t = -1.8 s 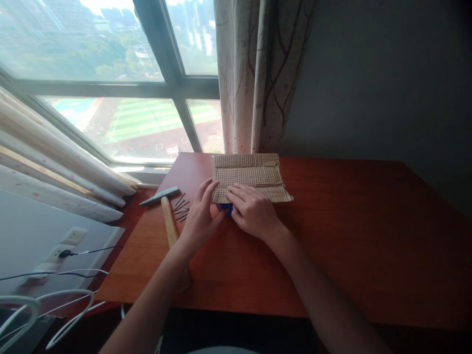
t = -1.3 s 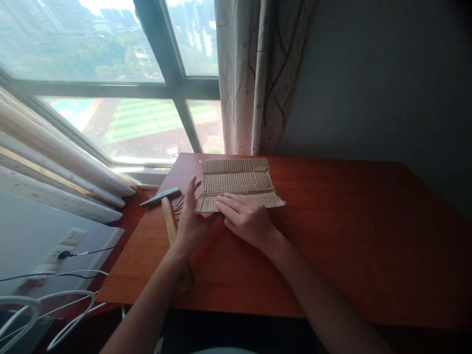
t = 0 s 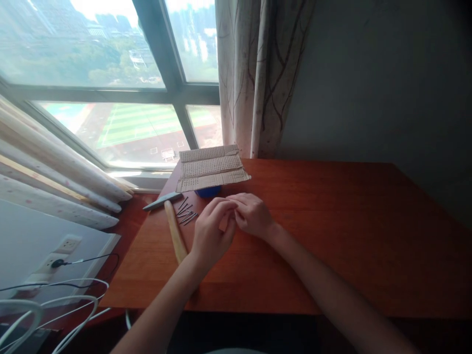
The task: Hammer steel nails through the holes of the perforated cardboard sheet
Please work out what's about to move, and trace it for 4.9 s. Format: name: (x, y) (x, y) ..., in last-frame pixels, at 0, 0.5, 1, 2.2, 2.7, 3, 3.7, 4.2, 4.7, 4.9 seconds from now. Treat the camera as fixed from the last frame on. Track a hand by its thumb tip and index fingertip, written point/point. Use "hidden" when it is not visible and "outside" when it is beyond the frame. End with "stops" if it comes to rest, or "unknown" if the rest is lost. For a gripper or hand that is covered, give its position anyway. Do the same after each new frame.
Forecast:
left hand: (232, 215)/(238, 210) (258, 207)/(263, 196) (254, 213)/(260, 204) stops
right hand: (233, 209)/(225, 205) (252, 208)/(248, 210) (250, 216)/(247, 215) stops

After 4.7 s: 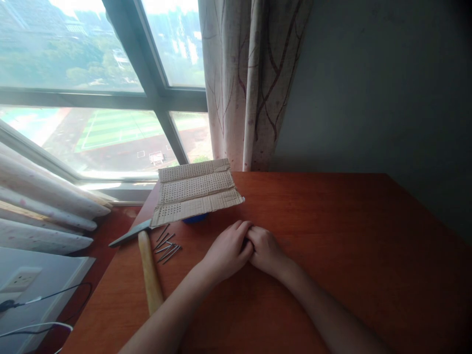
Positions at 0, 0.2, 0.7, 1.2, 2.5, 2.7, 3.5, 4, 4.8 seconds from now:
left hand: (249, 243)/(256, 229) (249, 244)/(256, 228) (250, 243)/(255, 228) (249, 244)/(256, 229) (249, 244)/(255, 228) (249, 245)/(255, 229) (248, 245)/(256, 229) (247, 249)/(256, 231) (242, 250)/(254, 231)

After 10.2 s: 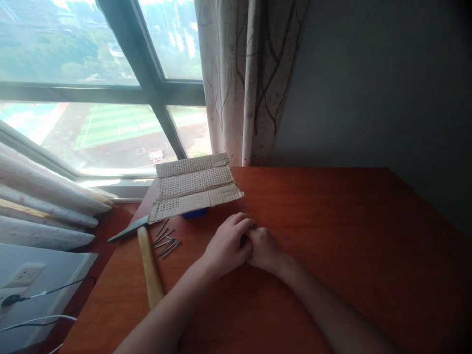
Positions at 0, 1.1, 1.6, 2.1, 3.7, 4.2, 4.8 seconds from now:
wooden-handled hammer: (149, 265) (149, 265) (149, 265) (149, 265) (156, 282) (226, 269) (289, 237)
left hand: (245, 243)/(259, 230) (245, 244)/(257, 232) (244, 244)/(257, 231) (184, 252)/(184, 240) (177, 280)/(152, 285) (224, 276)/(227, 273) (291, 254)/(294, 236)
right hand: (241, 247)/(238, 239) (241, 248)/(237, 241) (239, 249)/(237, 241) (239, 246)/(227, 237) (238, 246)/(227, 242) (237, 234)/(230, 232) (277, 198)/(272, 196)

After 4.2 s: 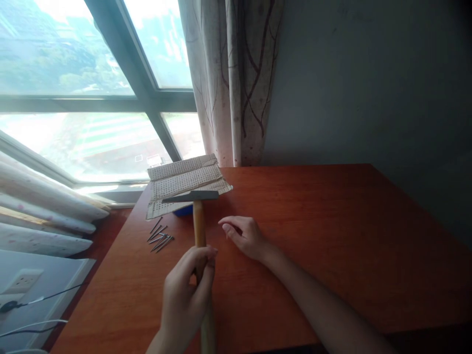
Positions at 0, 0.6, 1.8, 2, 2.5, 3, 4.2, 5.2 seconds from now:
wooden-handled hammer: (201, 246) (265, 225) (302, 229) stops
left hand: (209, 264)/(213, 262) (272, 243)/(275, 227) (259, 245)/(267, 244) stops
right hand: (224, 228)/(219, 227) (261, 194)/(257, 192) (280, 187)/(284, 194) (281, 187)/(284, 194) (281, 188)/(284, 194) (282, 190)/(283, 196) (284, 193)/(286, 199) (285, 195)/(288, 203)

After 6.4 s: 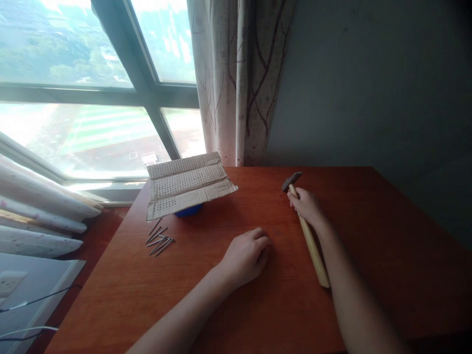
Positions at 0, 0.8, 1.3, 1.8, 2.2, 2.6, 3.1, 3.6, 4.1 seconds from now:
perforated cardboard sheet: (189, 183) (189, 183) (195, 184) (239, 207) (241, 211) (244, 218) stops
wooden-handled hammer: (307, 231) (291, 183) stops
left hand: (265, 250)/(272, 250) (155, 186)/(144, 175) (168, 192)/(170, 186) (212, 206)/(214, 200) (213, 210)/(215, 203) (216, 211)/(217, 205) stops
right hand: (289, 193)/(291, 201) (265, 201)/(260, 198) (263, 204)/(260, 195) (276, 197)/(274, 191) (277, 198)/(275, 192) (275, 199)/(275, 191) (281, 197)/(283, 188) (250, 246)/(234, 221) (264, 241)/(235, 226)

